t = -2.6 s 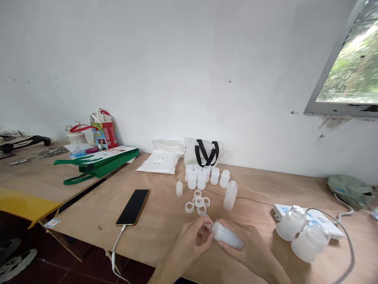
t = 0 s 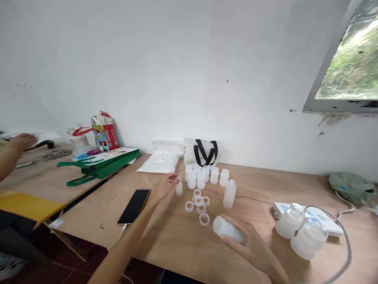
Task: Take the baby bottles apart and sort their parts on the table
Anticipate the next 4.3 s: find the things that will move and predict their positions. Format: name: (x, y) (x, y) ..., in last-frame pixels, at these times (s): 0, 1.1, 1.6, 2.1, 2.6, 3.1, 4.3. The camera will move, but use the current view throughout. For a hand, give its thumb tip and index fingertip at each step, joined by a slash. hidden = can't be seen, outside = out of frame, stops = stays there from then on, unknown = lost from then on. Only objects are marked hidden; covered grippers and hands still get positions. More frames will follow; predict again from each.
translucent baby bottle body: (233, 232) (214, 235) (208, 233) (211, 225) (208, 187) (211, 175) hidden
white screw ring: (219, 226) (202, 233) (194, 226) (182, 208) (186, 210) (191, 219) (192, 214)
left hand: (181, 178)/(179, 176) (211, 252)/(216, 222) (201, 223)/(198, 224) (186, 213)/(183, 203) (187, 221)/(192, 203) (192, 227)/(192, 222) (205, 238)/(208, 230)
right hand: (221, 236)/(217, 220) (207, 236)/(208, 230) (206, 240)/(200, 226) (207, 228)/(210, 216) (206, 190)/(207, 184) (211, 179)/(211, 179) (235, 195)/(233, 185)

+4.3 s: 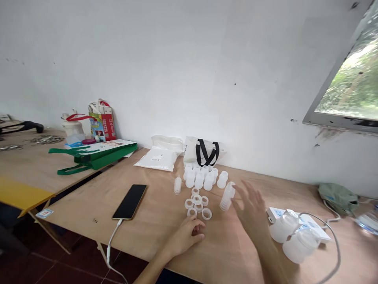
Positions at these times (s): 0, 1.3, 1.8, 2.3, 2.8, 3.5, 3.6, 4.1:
translucent baby bottle body: (281, 230) (237, 223) (220, 244) (209, 246) (212, 242) (216, 237) (217, 236) (225, 237)
clear dome bottle cap: (292, 218) (255, 213) (206, 213) (194, 220) (197, 221) (199, 221) (199, 221) (172, 197)
white screw ring: (288, 222) (249, 216) (210, 222) (200, 230) (203, 227) (206, 228) (206, 226) (214, 227)
left hand: (202, 238)/(205, 230) (213, 233)/(212, 223) (215, 231)/(212, 218) (205, 220)/(196, 228) (203, 222)/(198, 225) (205, 223)/(206, 218) (205, 223)/(206, 216) (176, 196)/(178, 195)
right hand: (235, 197)/(234, 187) (251, 219)/(265, 201) (217, 225)/(208, 216) (201, 236)/(196, 234) unknown

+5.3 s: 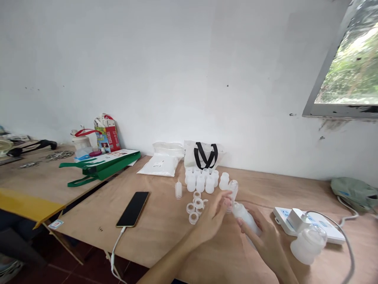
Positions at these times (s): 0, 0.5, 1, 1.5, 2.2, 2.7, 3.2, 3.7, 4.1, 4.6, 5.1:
translucent baby bottle body: (248, 223) (227, 243) (221, 245) (228, 238) (229, 237) (230, 236) (229, 237) (230, 237) (229, 238) (222, 233) (233, 220)
clear dome bottle cap: (230, 197) (233, 185) stops
white screw ring: (238, 210) (215, 238) (209, 239) (215, 231) (217, 231) (218, 229) (217, 231) (217, 230) (217, 232) (213, 226) (201, 208)
clear silicone nipple: (233, 205) (209, 234) (203, 235) (189, 206) (177, 174) (178, 183) stops
left hand: (226, 199)/(230, 192) (208, 240)/(212, 239) (208, 233)/(205, 235) (190, 207)/(188, 206) (181, 173)/(179, 173) (181, 181)/(180, 180) (180, 180)/(180, 180) (179, 180)/(179, 178) (179, 182)/(178, 176) (217, 222)/(219, 217) (202, 208)/(206, 205)
right hand: (240, 219)/(237, 211) (218, 249)/(215, 238) (212, 248)/(207, 235) (218, 241)/(215, 229) (219, 240)/(216, 228) (220, 239)/(218, 227) (220, 239)/(218, 228) (220, 239)/(218, 228) (219, 240)/(216, 228) (214, 236)/(217, 228) (225, 219)/(228, 209)

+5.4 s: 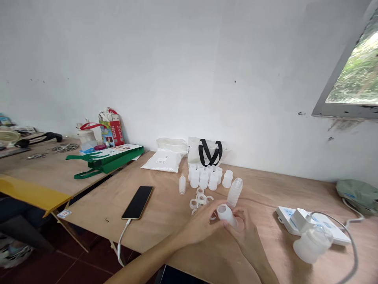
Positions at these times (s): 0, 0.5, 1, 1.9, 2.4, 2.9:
translucent baby bottle body: (227, 216) (178, 162) (185, 176) stops
translucent baby bottle body: (307, 248) (307, 248) (307, 248) (302, 245) (252, 233) hidden
clear dome bottle cap: (322, 235) (322, 235) (322, 235) (315, 227) (248, 222) (212, 242)
white screw ring: (317, 240) (317, 240) (317, 240) (312, 234) (250, 226) hidden
left hand: (228, 222)/(228, 204) (180, 160)/(176, 153) (187, 175)/(188, 169) (191, 174)/(184, 184) (208, 217)/(198, 234) (217, 254)/(209, 243)
right hand: (225, 219)/(232, 214) (232, 217)/(229, 210) (238, 216)/(234, 215) (301, 216)/(316, 216) (242, 220)/(244, 221) (212, 251)/(208, 241)

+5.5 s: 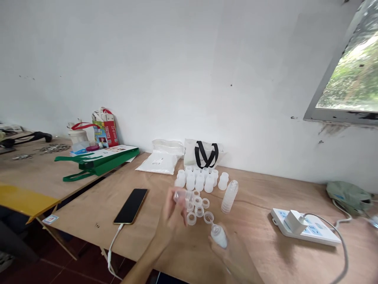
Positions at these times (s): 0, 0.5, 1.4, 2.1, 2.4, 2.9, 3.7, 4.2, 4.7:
translucent baby bottle body: (220, 240) (256, 236) (242, 231) (229, 236) (229, 237) (230, 238) (233, 235) stops
clear dome bottle cap: (182, 197) (235, 177) (233, 182) stops
white screw ring: (217, 234) (254, 221) (240, 226) (224, 232) (224, 231) (224, 231) (228, 229) stops
clear silicone nipple: (214, 228) (253, 214) (238, 222) (222, 228) (221, 227) (211, 212) (177, 175) (177, 179) (178, 182)
left hand: (187, 199)/(191, 198) (238, 179)/(234, 177) (239, 229)/(244, 225) (225, 227)/(224, 227) (223, 231)/(219, 225) (212, 209)/(212, 210) (180, 173)/(180, 174) (179, 176)/(180, 176) (180, 178)/(178, 173)
right hand: (211, 239)/(212, 242) (240, 220)/(247, 229) (231, 227)/(231, 228) (223, 234)/(222, 236) (220, 236)/(220, 238) (218, 238)/(224, 239) (222, 235)/(230, 240) stops

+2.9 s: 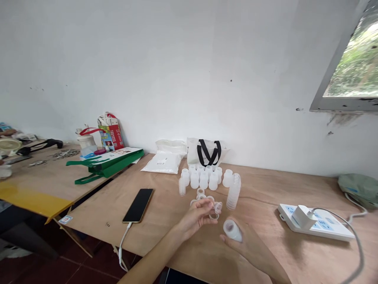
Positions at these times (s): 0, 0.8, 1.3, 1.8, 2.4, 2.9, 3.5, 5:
translucent baby bottle body: (235, 234) (238, 231) (237, 231) (238, 232) (231, 228) (234, 225) (234, 219) (222, 204)
white screw ring: (229, 227) (233, 225) (232, 226) (232, 226) (225, 220) (228, 217) (227, 212) (214, 190)
clear silicone nipple: (215, 209) (181, 174) (180, 177) stops
left hand: (216, 205)/(216, 207) (183, 171)/(184, 172) (182, 175)/(183, 175) (183, 176)/(182, 171) (235, 231)/(228, 222) (235, 228)/(233, 216) (233, 220)/(228, 213) (222, 198)/(221, 200)
right hand: (223, 234)/(229, 235) (227, 230)/(235, 235) (226, 231)/(234, 236) (227, 231)/(235, 236) (226, 232)/(225, 207) (228, 224)/(229, 204) (232, 221)/(230, 203) (227, 216)/(232, 199)

